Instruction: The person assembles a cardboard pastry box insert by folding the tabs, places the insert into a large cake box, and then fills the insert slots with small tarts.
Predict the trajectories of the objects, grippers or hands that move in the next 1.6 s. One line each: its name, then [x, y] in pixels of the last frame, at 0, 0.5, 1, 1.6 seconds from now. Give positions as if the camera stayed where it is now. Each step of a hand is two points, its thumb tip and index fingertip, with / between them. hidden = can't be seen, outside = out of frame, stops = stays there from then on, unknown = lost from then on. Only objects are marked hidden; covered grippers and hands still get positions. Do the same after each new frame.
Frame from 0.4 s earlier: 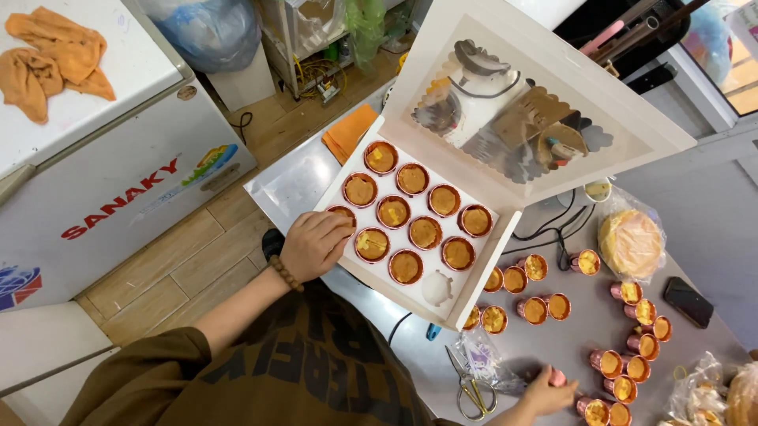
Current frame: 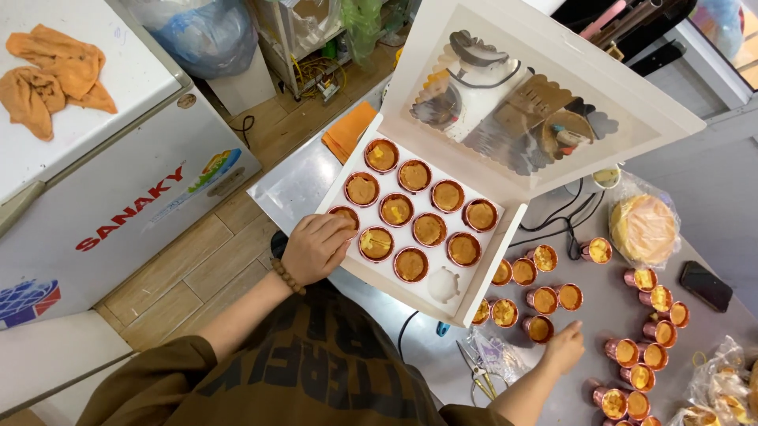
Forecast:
small tart in pink foil cup: [538, 329] [553, 322] [451, 280] [443, 281]
right hand: [574, 321]/[573, 332] [566, 322]/[558, 327] [464, 265]/[461, 256] [451, 284]/[449, 276]

